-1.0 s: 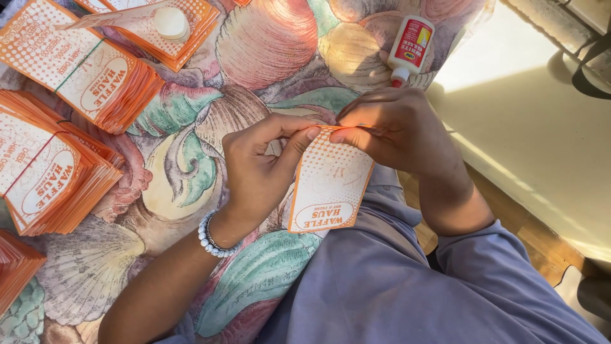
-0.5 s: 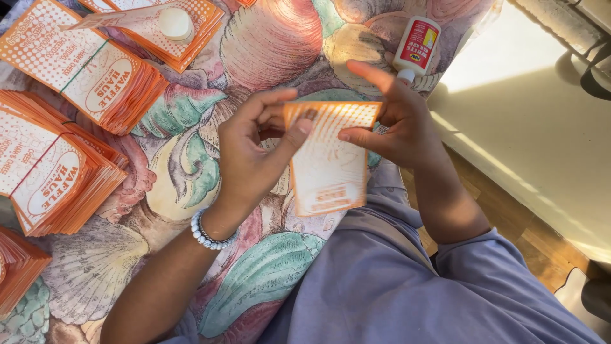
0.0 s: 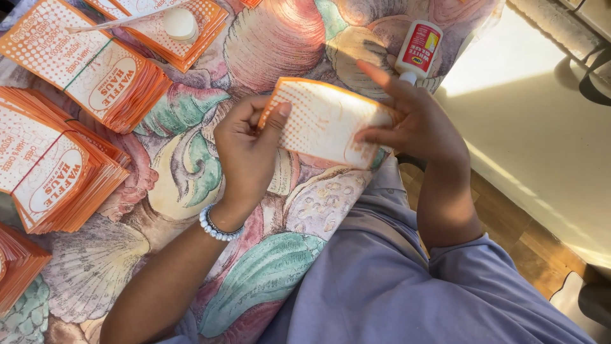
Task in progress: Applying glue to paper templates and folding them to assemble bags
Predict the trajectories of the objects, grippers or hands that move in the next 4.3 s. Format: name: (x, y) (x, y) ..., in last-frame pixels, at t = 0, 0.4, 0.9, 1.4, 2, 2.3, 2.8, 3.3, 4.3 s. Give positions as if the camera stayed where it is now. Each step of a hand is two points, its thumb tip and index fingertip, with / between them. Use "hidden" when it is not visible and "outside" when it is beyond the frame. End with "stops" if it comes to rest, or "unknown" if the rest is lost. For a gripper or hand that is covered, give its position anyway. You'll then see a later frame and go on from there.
orange and white Waffle Haus paper bag: (327, 122) (328, 130) (332, 134) (334, 129) (338, 133) (329, 128) (317, 137) (327, 132) (320, 134)
left hand: (285, 106)/(284, 110) (282, 107)/(281, 106) (287, 110)/(285, 104) (290, 112)/(287, 102) (290, 119)/(290, 115) (313, 170)/(301, 129) (303, 164)/(290, 134) (307, 176)/(290, 137) (290, 179)/(284, 146)
right hand: (357, 139)/(360, 64) (364, 120)/(374, 57) (371, 106)/(396, 54) (380, 106)/(412, 54) (374, 96)/(393, 47) (331, 87)/(319, 67) (319, 119)/(304, 113) (297, 133)/(287, 131) (347, 106)/(338, 101)

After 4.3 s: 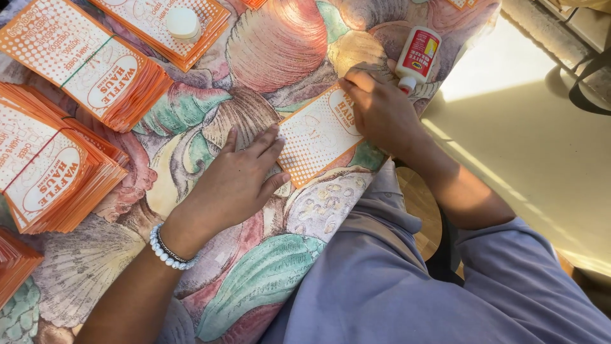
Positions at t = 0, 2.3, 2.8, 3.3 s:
orange and white Waffle Haus paper bag: (320, 132) outside outside outside
small stack of folded paper bags: (462, 4) (462, 4) outside outside
right hand: (347, 105)/(338, 100) outside outside outside

